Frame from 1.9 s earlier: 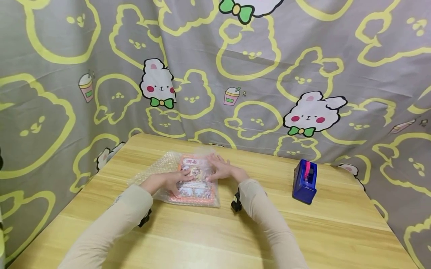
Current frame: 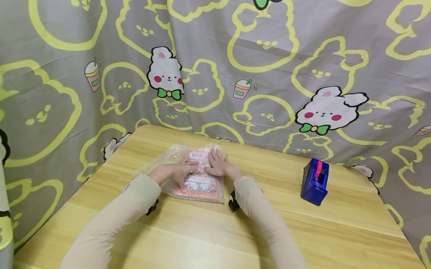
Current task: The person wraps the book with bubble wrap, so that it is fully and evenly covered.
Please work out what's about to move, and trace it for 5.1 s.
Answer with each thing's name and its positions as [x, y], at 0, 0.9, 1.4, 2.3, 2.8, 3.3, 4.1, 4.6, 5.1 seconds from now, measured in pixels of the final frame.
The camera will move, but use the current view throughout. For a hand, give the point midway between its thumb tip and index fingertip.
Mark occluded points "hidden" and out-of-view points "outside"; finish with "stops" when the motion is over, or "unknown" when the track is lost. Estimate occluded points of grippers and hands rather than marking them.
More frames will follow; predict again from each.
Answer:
clear bubble wrap sheet: [189, 172] [189, 172] [189, 172] [188, 173] [189, 172] [197, 173] [202, 173] stops
left hand: [192, 183] [192, 182] [178, 178] [149, 167] [148, 156] [175, 156] [193, 160] [199, 166] [195, 170]
right hand: [206, 160] [203, 170] [203, 170] unknown

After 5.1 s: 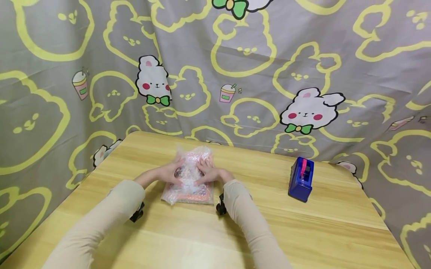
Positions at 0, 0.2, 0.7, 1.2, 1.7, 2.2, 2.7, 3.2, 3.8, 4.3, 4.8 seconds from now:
left hand: [184, 172] [186, 176] [189, 179] stops
right hand: [196, 172] [196, 173] [196, 174] [196, 174] [199, 175] [202, 177] [218, 181] [248, 185] [293, 181] [309, 182] [308, 179]

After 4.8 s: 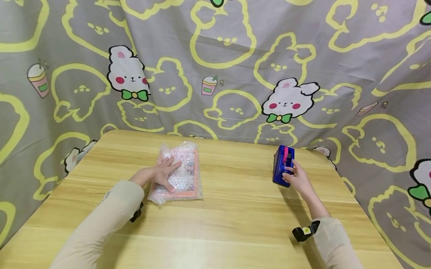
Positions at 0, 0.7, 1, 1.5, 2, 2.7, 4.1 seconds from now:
strip of clear tape: hidden hidden hidden hidden hidden [287, 167] [286, 177]
right hand: [290, 167] [290, 165] [289, 165] [290, 164] [291, 165] [293, 166] [295, 180]

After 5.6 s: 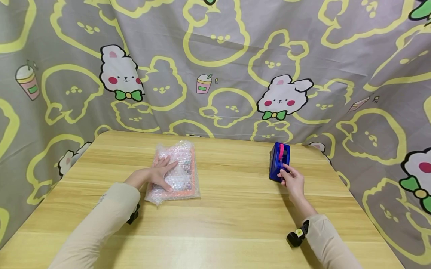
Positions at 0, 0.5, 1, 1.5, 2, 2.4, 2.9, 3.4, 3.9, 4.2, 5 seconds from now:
strip of clear tape: [282, 169] [282, 168] [282, 168] [282, 167] [282, 167] [281, 169] [265, 164] [237, 160] [222, 156] [209, 154] [179, 156]
right hand: [283, 168] [283, 168] [283, 168] [284, 168] [284, 169] [282, 168] [267, 165] [241, 166] [226, 158] [215, 153] [182, 152]

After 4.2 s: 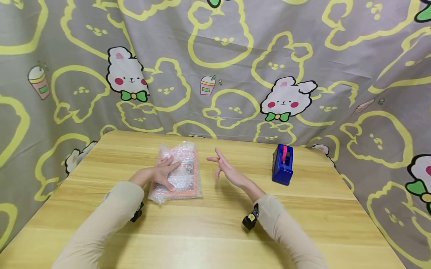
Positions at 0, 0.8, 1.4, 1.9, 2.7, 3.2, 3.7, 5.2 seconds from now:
strip of clear tape: [211, 155] [182, 156] [185, 158] [187, 158] [185, 157] hidden hidden hidden
right hand: [217, 153] [185, 152] [185, 159] [186, 162] [183, 165] [187, 165] [188, 166] unknown

